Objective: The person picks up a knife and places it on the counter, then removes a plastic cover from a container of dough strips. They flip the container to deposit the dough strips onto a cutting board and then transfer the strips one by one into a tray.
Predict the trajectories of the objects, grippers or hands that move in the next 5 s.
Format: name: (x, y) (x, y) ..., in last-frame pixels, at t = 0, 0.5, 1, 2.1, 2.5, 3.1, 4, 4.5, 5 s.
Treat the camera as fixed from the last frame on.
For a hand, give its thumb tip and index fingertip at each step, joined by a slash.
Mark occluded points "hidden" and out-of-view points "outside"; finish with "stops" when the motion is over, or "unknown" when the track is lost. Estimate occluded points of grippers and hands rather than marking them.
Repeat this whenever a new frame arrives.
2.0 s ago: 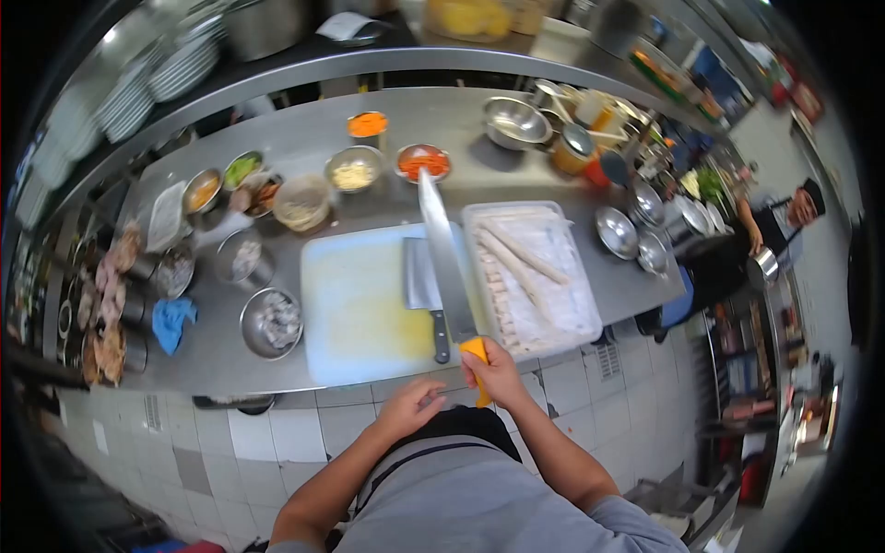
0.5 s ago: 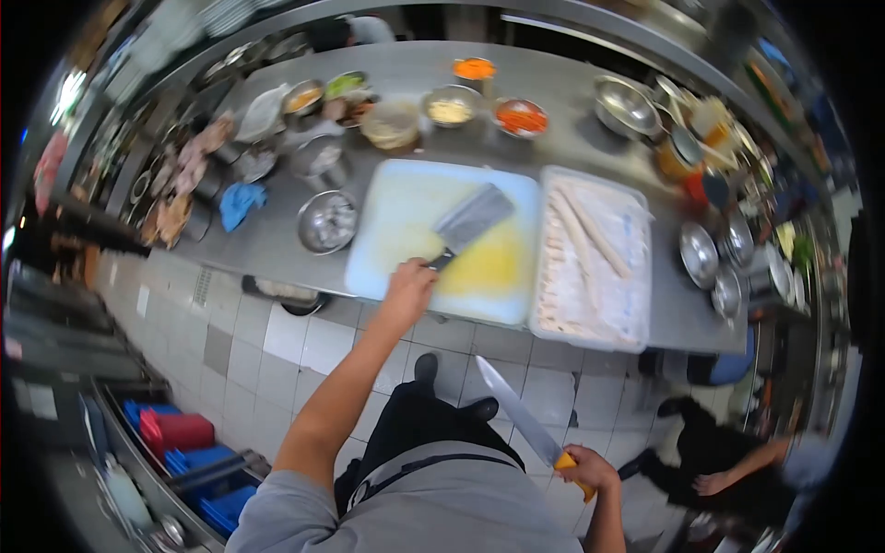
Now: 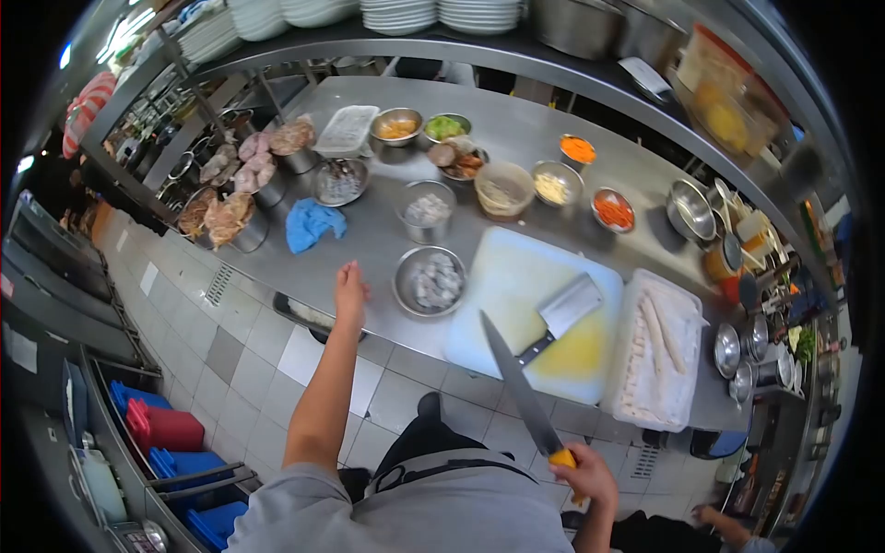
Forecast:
yellow-handled knife: (528, 404) (365, 309) (334, 260) stops
black-handled cleaver: (563, 312) (563, 312) (563, 312) (563, 312) (563, 312) (563, 312) (566, 311) (582, 307) (580, 317)
pair of long dough strips: (658, 332) (658, 332) (658, 332) (683, 317) (550, 306) (446, 238) (432, 218) stops
steel bowl of peeled shrimp: (430, 281) (430, 281) (430, 281) (432, 279) (419, 264) (365, 234) (359, 242) stops
steel canister of pale seafood: (427, 210) (427, 210) (427, 210) (427, 210) (427, 210) (383, 187) stops
thin plastic cover sheet: (666, 359) (666, 359) (666, 359) (666, 359) (666, 359) (666, 359) (665, 353) (701, 346) (635, 380)
left hand: (355, 261)/(356, 259) (331, 311)/(341, 308) (362, 308)/(350, 278) (409, 283)/(400, 253) (404, 238)/(408, 212) (367, 203)/(366, 179) (553, 355)/(556, 335) (625, 368)/(630, 332) (660, 394)/(660, 372)
right hand: (548, 468)/(552, 449) (348, 333)/(357, 298) (436, 336)/(436, 323) (677, 329)/(681, 306) (546, 302)/(541, 274) (441, 238)/(467, 215) (654, 378)/(684, 356) (754, 349)/(751, 344) (692, 406)/(708, 378)

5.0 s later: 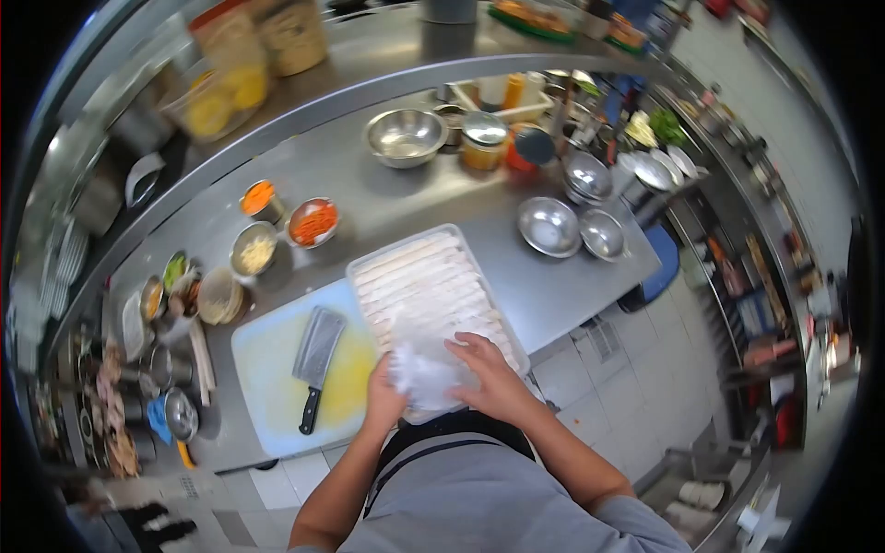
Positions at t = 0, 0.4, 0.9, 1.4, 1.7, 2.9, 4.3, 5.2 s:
black-handled cleaver: (317, 357) (317, 357) (317, 357) (317, 357) (317, 357) (317, 357) (221, 415) (224, 390)
thin plastic cover sheet: (426, 362) (544, 392) (591, 331) (663, 287) (655, 278) hidden hidden hidden
block of stacked dough strips: (430, 300) (430, 300) (430, 300) (430, 300) (430, 300) (430, 300) (430, 317) (441, 316)
left hand: (428, 380)/(417, 356) (507, 414)/(515, 372) (593, 331)/(596, 312) (620, 301)/(623, 293) (617, 302)/(618, 294) (565, 348)/(560, 337) (222, 466)/(231, 461) (322, 411)/(312, 389)
right hand: (450, 388)/(449, 342) (542, 399)/(549, 377) (607, 355)/(619, 319) (665, 286)/(668, 283) (652, 270)/(651, 271) (595, 373)/(591, 378) (521, 325)/(516, 323) (505, 328)/(510, 338)

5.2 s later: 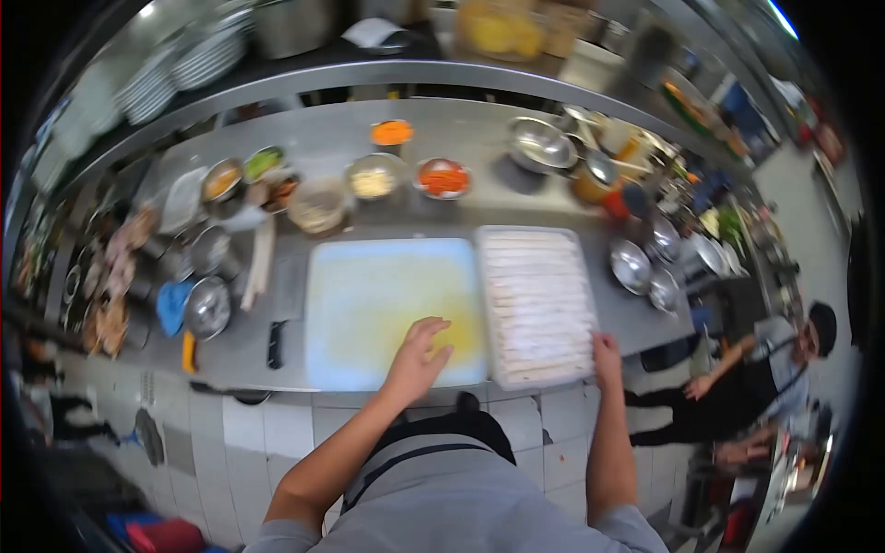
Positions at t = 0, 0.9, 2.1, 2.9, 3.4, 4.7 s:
translucent plastic container: (536, 306) (546, 257) (460, 236) (409, 293) stops
block of stacked dough strips: (536, 306) (545, 258) (466, 240) hidden hidden hidden
left hand: (450, 346)/(447, 322) (534, 298)/(521, 268) (427, 251)/(438, 241) (339, 295)/(380, 279) (344, 297)/(379, 289) (382, 396)/(378, 392)
right hand: (595, 331)/(593, 341) (593, 255)/(604, 260) (420, 273)/(442, 257) (405, 270)/(419, 225) (481, 298)/(480, 303) (364, 248)/(376, 196)

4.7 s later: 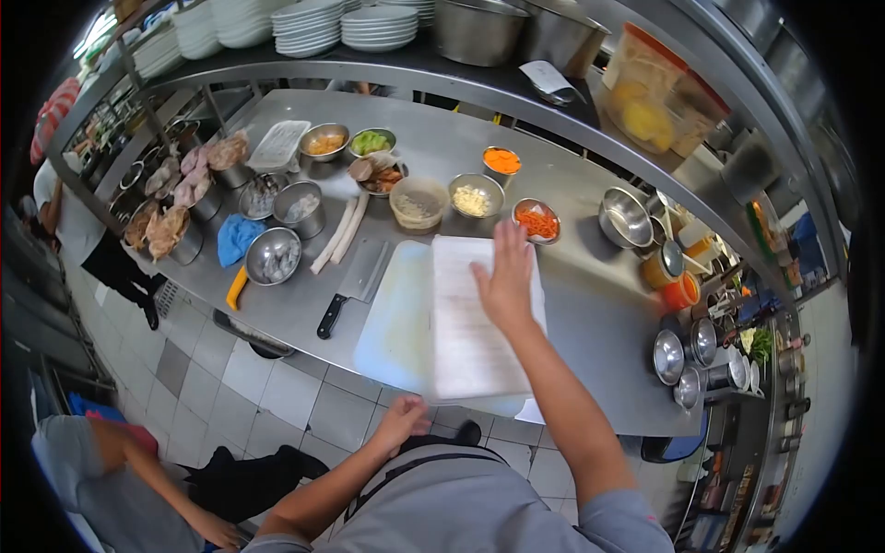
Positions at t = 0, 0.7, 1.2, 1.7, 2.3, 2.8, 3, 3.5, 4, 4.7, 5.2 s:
translucent plastic container: (484, 317) (484, 317) (493, 320) (496, 317) (491, 319) (483, 308) (479, 302) (485, 303) (487, 300) (487, 300) (487, 286)
left hand: (423, 400)/(418, 395) (420, 382)/(437, 401) (429, 378)/(421, 380) (430, 358)/(437, 361) (443, 418)/(424, 367) (430, 388)/(420, 343) (426, 374)/(412, 328) (470, 306)/(459, 257) (534, 297)/(530, 254) (528, 308)/(521, 272) (409, 297)/(417, 287)
right hand: (470, 265)/(498, 223) (553, 334)/(557, 325) (545, 364)/(531, 369) (552, 354)/(535, 360) (542, 365)/(529, 370) (537, 362)/(527, 365) (529, 358)/(518, 361) (528, 359)/(517, 366) (526, 355)/(515, 361) (539, 351)/(527, 356) (555, 324)/(538, 317)

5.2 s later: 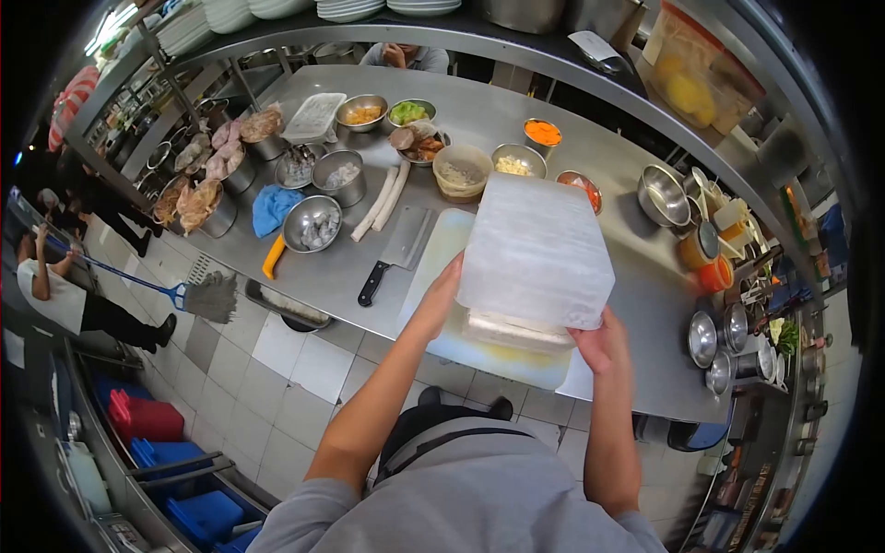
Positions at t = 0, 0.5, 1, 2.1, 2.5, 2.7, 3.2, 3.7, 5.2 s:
black-handled cleaver: (401, 246) (401, 246) (401, 246) (401, 246) (401, 245) (398, 254) (410, 287) (584, 313) (570, 277)
translucent plastic container: (535, 253) (537, 227) (651, 299) (626, 324) stops
block of stacked dough strips: (517, 326) (517, 326) (517, 326) (517, 326) (517, 326) (517, 326) (517, 326) (517, 326) (513, 266)
left hand: (460, 259)/(467, 251) (502, 307)/(487, 269) (503, 304)/(496, 267) (447, 310)/(444, 280) (379, 298)/(368, 276) (382, 302)/(369, 290) (404, 359)/(410, 347) (552, 439)/(547, 442) (491, 336)/(464, 271)
right hand: (605, 292)/(588, 285) (614, 276)/(608, 261) (712, 396)/(709, 369) (574, 370)/(594, 340) (559, 351)/(560, 339) (528, 364)/(527, 353) (516, 405)/(504, 393) (558, 386)/(549, 370) (515, 352)/(539, 359)

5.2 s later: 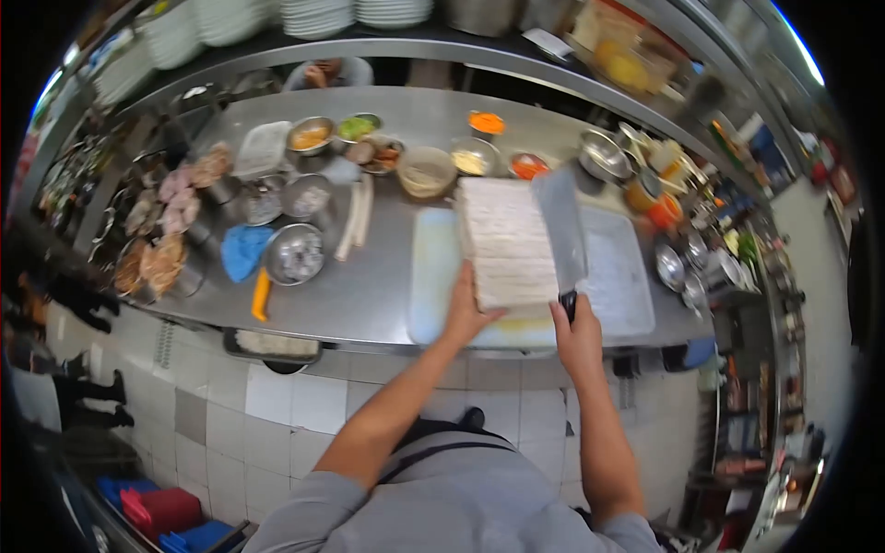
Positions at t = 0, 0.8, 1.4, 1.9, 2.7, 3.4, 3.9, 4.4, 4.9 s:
black-handled cleaver: (561, 238) (591, 262) (526, 273) (527, 294) (552, 289) (543, 295) (544, 296) (545, 295) (606, 276)
left hand: (507, 308)/(466, 258) (509, 309)/(471, 257) (501, 312)/(463, 260) (498, 311)/(462, 265) (494, 312)/(466, 267) (190, 385)/(203, 377) (244, 345)/(267, 319) (497, 315)/(494, 265) (504, 308)/(491, 261)
right hand: (545, 308)/(563, 309) (582, 308)/(596, 314) (530, 323)/(544, 323) (532, 344)/(549, 342) (536, 338)/(552, 340) (535, 343)/(552, 343) (536, 343)/(551, 341) (538, 344)/(552, 347) (583, 318)/(592, 316)

